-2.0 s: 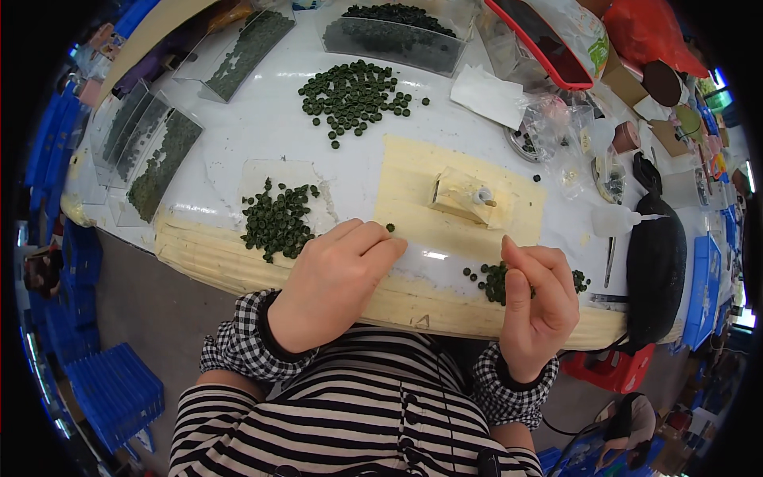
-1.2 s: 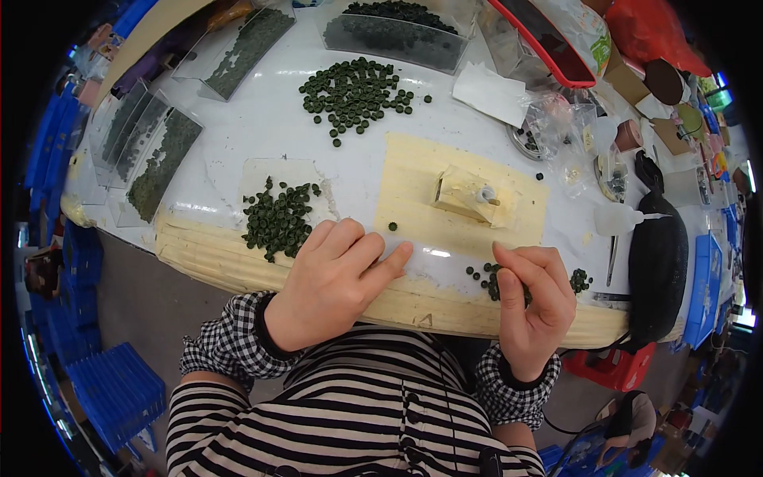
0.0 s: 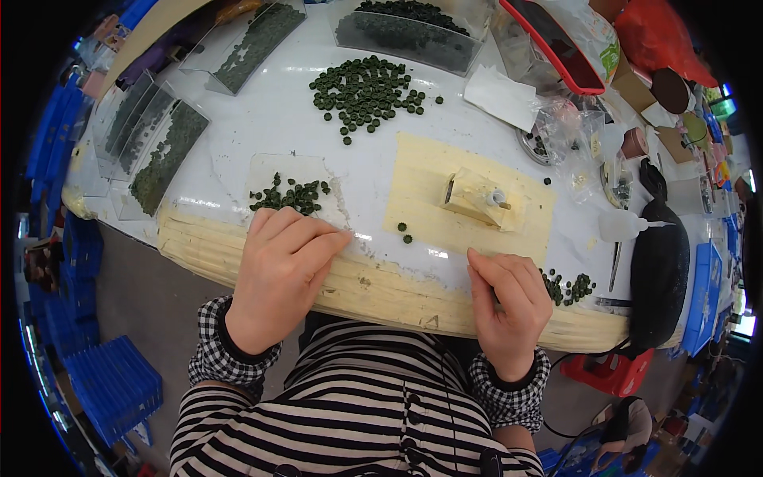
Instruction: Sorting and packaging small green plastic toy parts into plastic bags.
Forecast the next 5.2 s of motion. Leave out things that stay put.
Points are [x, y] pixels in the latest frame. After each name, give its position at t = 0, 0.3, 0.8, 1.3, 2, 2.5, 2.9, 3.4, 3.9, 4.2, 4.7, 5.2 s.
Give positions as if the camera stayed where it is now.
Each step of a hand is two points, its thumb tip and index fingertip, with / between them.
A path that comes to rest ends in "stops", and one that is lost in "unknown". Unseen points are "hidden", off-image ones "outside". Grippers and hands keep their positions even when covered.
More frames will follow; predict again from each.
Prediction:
small round green toy part: [408, 238] [408, 238] [408, 238] [408, 238] [415, 252] [421, 263] [423, 270] [423, 270] [423, 271] [422, 273] [422, 274] [439, 259]
left hand: [329, 251]/[340, 238] [338, 249]/[352, 232] [327, 244]/[333, 229] [324, 238]/[340, 223] [384, 246]/[404, 234] [404, 264]/[415, 257] [406, 271]/[419, 265] [406, 273]/[419, 263] [406, 274]/[419, 265] [407, 276]/[420, 267] [408, 279]/[421, 270] [416, 266]/[429, 249]
right hand: [477, 270]/[478, 255] [470, 275]/[475, 264] [468, 275]/[473, 266] stops

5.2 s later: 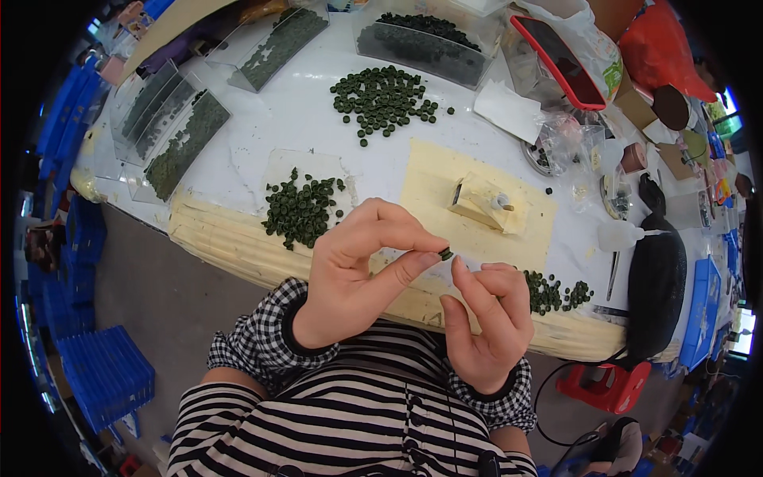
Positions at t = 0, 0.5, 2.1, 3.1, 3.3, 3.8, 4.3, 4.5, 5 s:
small round green toy part: [446, 254] [443, 254] [441, 259] [445, 258] [448, 260] [449, 261] [449, 260] [437, 251] [415, 226]
left hand: [424, 260]/[438, 244] [425, 267]/[432, 251] [431, 271]/[423, 255] [428, 268]/[439, 252] [430, 270]/[441, 254] [432, 273]/[442, 256] [431, 273]/[438, 251] [427, 264]/[434, 242] [396, 228]/[410, 211]
right hand: [442, 295]/[451, 263] [437, 293]/[445, 264] [441, 287]/[450, 254] [444, 285]/[450, 257] [444, 288]/[447, 260] [450, 289]/[454, 261] [450, 288]/[452, 259] [471, 332]/[470, 305] outside

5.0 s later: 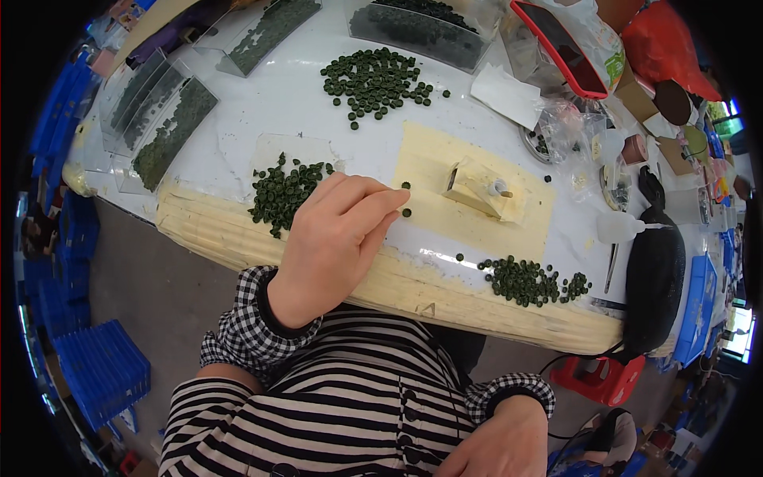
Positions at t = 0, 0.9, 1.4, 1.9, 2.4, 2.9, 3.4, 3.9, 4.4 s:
small round green toy part: hidden hidden hidden [451, 230] [452, 236] [458, 248] [456, 245] hidden hidden
left hand: [388, 215]/[402, 197] [328, 217]/[331, 205] [402, 268]/[408, 257] [442, 237]/[456, 218] [436, 239]/[451, 223] [441, 255]/[452, 238] [441, 252]/[453, 237] [442, 255]/[462, 238] [436, 263]/[458, 249]
right hand: outside [470, 269]/[473, 255] [468, 265]/[478, 251] [471, 253]/[481, 239] [466, 252]/[479, 241] [462, 256]/[472, 240] [456, 261]/[464, 240] [457, 273]/[465, 249] [452, 281]/[458, 257]

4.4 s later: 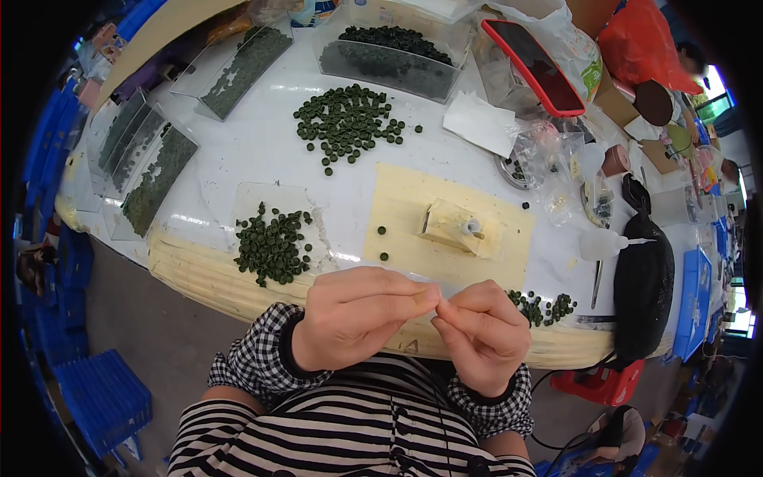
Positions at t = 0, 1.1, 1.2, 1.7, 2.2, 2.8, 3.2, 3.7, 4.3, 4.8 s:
left hand: [413, 305]/[433, 291] [413, 300]/[422, 283] stops

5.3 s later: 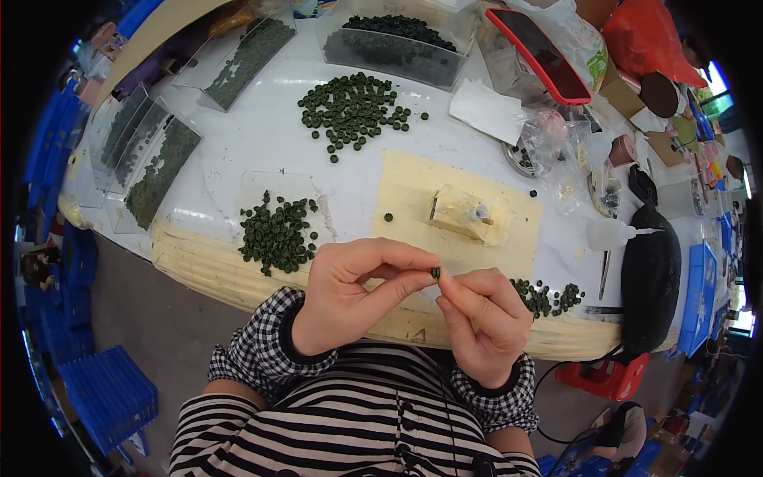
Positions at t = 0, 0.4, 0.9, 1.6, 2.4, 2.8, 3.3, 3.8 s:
small round green toy part: [435, 273] [427, 256] [430, 258] [423, 254] [430, 261] stops
thin glue applicator stick: [486, 221] [480, 237] [470, 260] [498, 218] [490, 219] stops
left hand: [420, 281]/[432, 261] [410, 257]/[431, 245] [406, 258]/[434, 246] [410, 265]/[425, 243] [415, 275]/[429, 250] stops
right hand: [437, 298]/[440, 272] [487, 232]/[499, 211] [482, 259]/[487, 245] [503, 222]/[516, 216] [435, 287]/[440, 258] stops

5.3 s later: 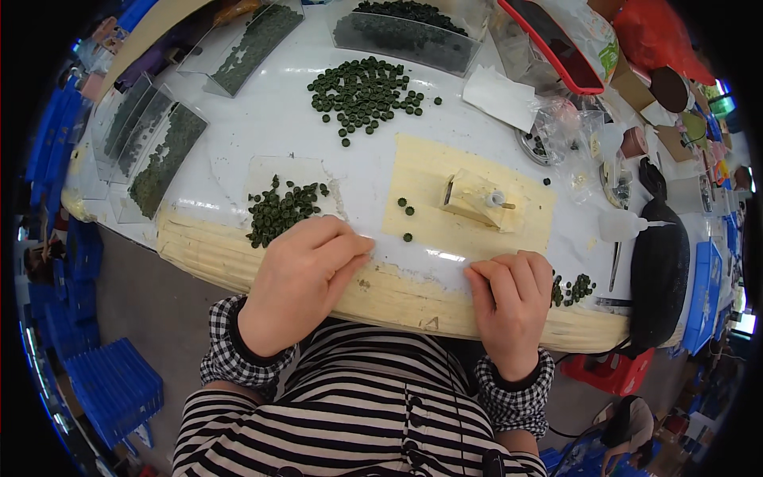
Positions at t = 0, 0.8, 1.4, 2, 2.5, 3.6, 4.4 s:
small round green toy part: hidden [378, 252] [417, 256] [460, 260] [457, 258] [464, 263] [465, 259]
left hand: [361, 260]/[363, 246] [363, 283]/[375, 266] [378, 277]/[390, 259] [449, 271]/[463, 244] [445, 269]/[461, 245] [440, 257]/[459, 261] [449, 269]/[462, 252]
right hand: [474, 274]/[484, 268] [480, 281]/[486, 276] [502, 278]/[497, 267] [472, 267]/[481, 259] [476, 267]/[477, 253] [467, 272]/[477, 263] [463, 280]/[471, 259]

